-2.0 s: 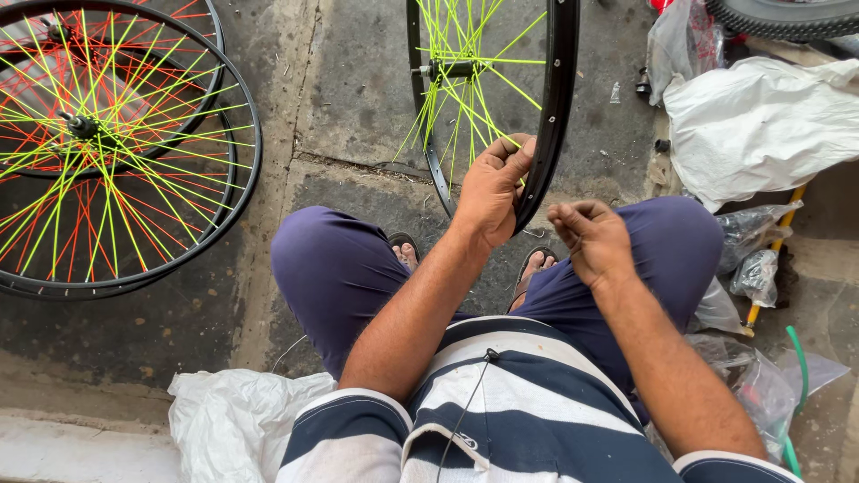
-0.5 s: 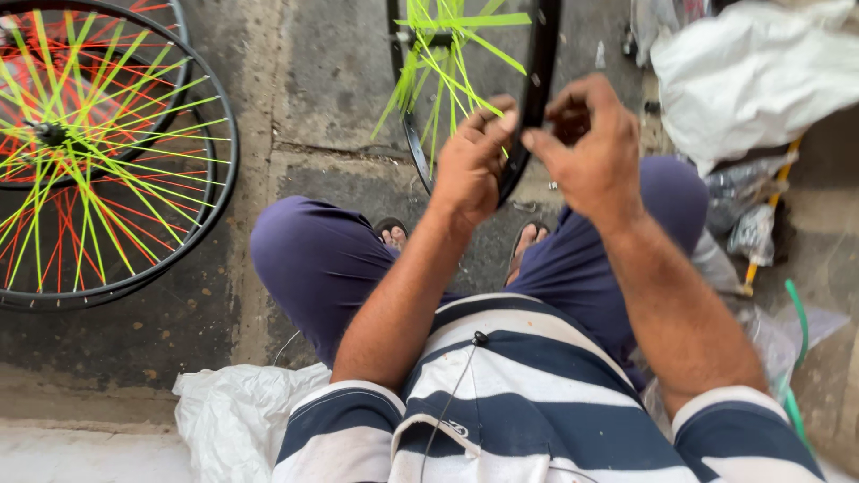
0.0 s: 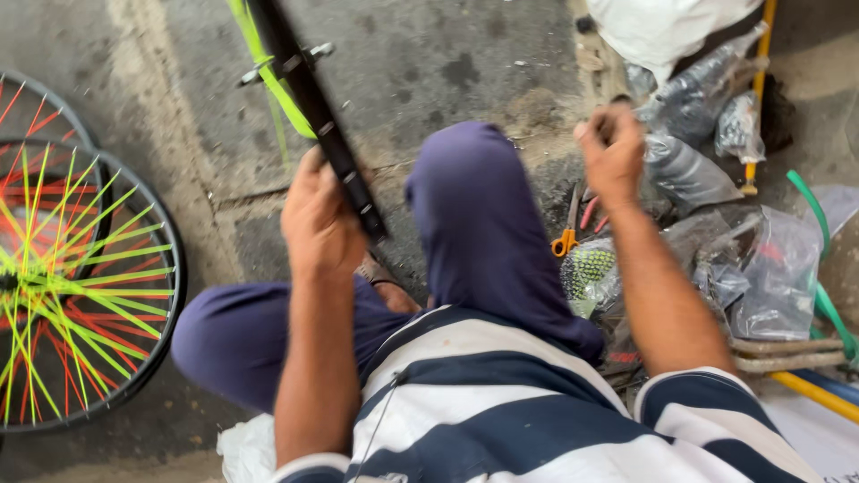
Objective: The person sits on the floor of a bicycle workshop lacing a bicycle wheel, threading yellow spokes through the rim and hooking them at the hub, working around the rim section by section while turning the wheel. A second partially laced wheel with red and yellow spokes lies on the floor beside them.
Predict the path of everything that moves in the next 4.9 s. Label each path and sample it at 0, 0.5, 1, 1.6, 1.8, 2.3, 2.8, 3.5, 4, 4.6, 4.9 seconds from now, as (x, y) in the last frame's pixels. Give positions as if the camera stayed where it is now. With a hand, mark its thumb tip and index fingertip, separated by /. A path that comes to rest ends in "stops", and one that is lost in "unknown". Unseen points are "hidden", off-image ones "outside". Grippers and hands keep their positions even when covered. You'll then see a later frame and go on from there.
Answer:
black bicycle wheel with yellow spokes: (293, 70) (284, 62) (286, 52) (274, 60) (279, 64) (280, 70) (271, 75) (270, 72) (267, 70) (273, 65) (279, 66)
small silver spoke nipples: hidden (506, 151) (506, 151) (506, 151) (506, 151) (506, 151) (540, 171) (539, 168) (546, 170) (564, 175) hidden
left hand: (332, 166)/(340, 148) (313, 196)/(310, 166) (306, 199)/(306, 170) (287, 193)/(297, 165) (282, 193)/(292, 168) (277, 197)/(288, 173) (271, 202)/(283, 179) (254, 208)/(267, 177) (256, 206)/(268, 177) (266, 208)/(271, 173) (272, 209)/(278, 182)
right hand: (575, 125)/(592, 117) (532, 166)/(543, 144) (496, 160)/(514, 118) (522, 183)/(509, 163) (531, 179)/(520, 168) (538, 162)/(541, 158) (526, 174)/(533, 167) (526, 166)/(531, 162) (531, 171)/(530, 162) (558, 166)/(554, 163) (571, 161)/(578, 157)

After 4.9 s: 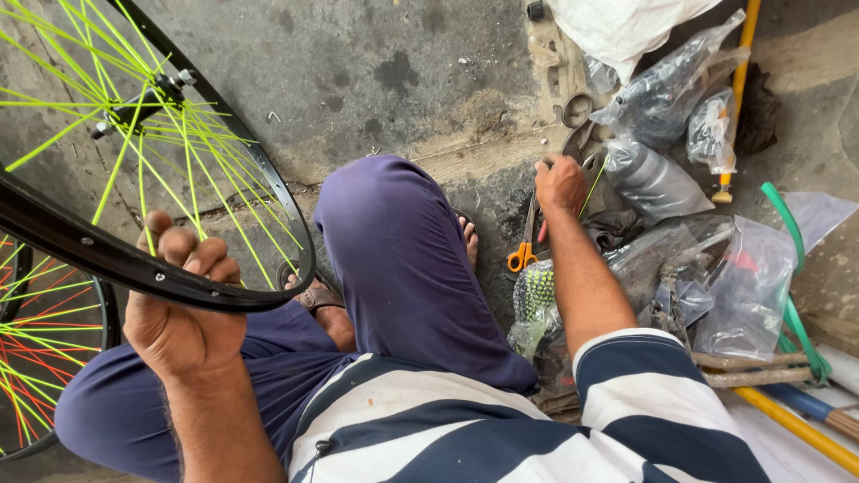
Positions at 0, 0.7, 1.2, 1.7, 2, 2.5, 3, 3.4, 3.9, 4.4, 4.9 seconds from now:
black bicycle wheel with yellow spokes: (140, 110) (136, 106) (137, 106) (155, 112) (186, 89) (154, 109) (206, 87) (223, 102) (186, 121) (165, 138) (189, 116)
left hand: (148, 278)/(161, 240) (148, 263)/(161, 215) (155, 251)/(173, 200) (219, 213)/(223, 181) (286, 165)/(286, 139) (314, 160)/(280, 147) (335, 162)/(339, 139) (329, 134)/(327, 105) (283, 155)/(289, 120) (278, 159)/(290, 120) (290, 169)/(295, 120)
right hand: (537, 158)/(545, 152) (540, 153)/(546, 134) (521, 185)/(526, 146) (526, 198)/(528, 195) (637, 63)/(644, 59) (224, 111)/(266, 82) (304, 45)/(317, 48) (445, 150)/(442, 139) (403, 178)/(391, 164) (304, 199)/(294, 188) (297, 155)/(313, 109)

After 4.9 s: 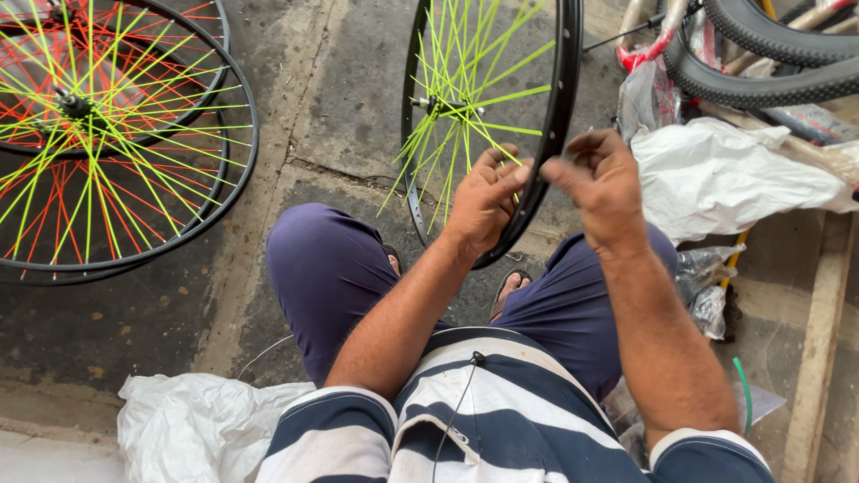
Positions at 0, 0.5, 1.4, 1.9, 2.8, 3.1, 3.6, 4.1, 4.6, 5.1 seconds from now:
left hand: (521, 169)/(515, 149) (528, 173)/(523, 152) (534, 176)/(525, 155) (501, 135)/(492, 142) (445, 148)/(439, 146) (451, 160)/(434, 130) (446, 141)/(434, 136) (477, 182)/(462, 195) (511, 198)/(517, 191) (516, 154)/(518, 151)
right hand: (554, 160)/(577, 144) (540, 76)/(564, 85) (533, 86)/(559, 84) (540, 77)/(565, 74) (519, 72)/(547, 70) (525, 74)/(552, 70) (526, 74)/(553, 72) (542, 57)/(564, 58) (567, 23)/(569, 47) (548, 214)/(546, 206)

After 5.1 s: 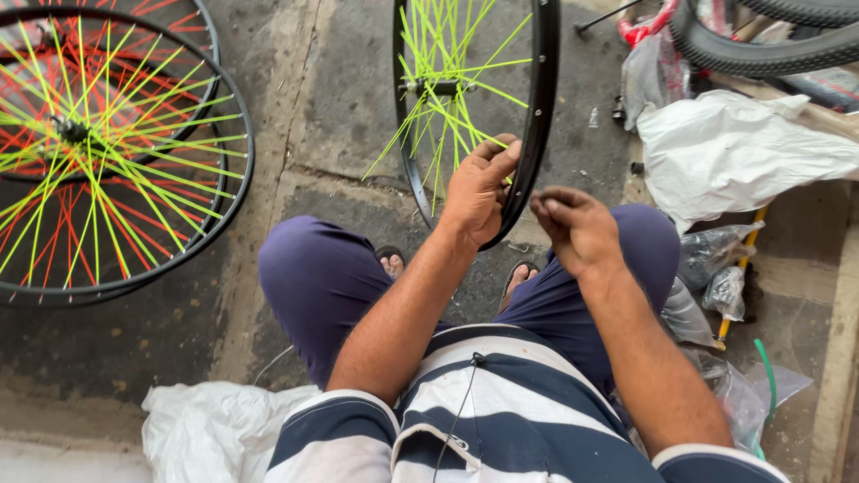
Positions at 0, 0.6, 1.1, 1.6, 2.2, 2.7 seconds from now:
small silver spoke nipples: hidden (538, 170) hidden hidden (514, 244) hidden
right hand: (552, 204)/(549, 195) (548, 173)/(548, 161) (531, 166)/(533, 152) (534, 155)/(561, 140) (538, 234)/(532, 228) (540, 227)/(533, 224)

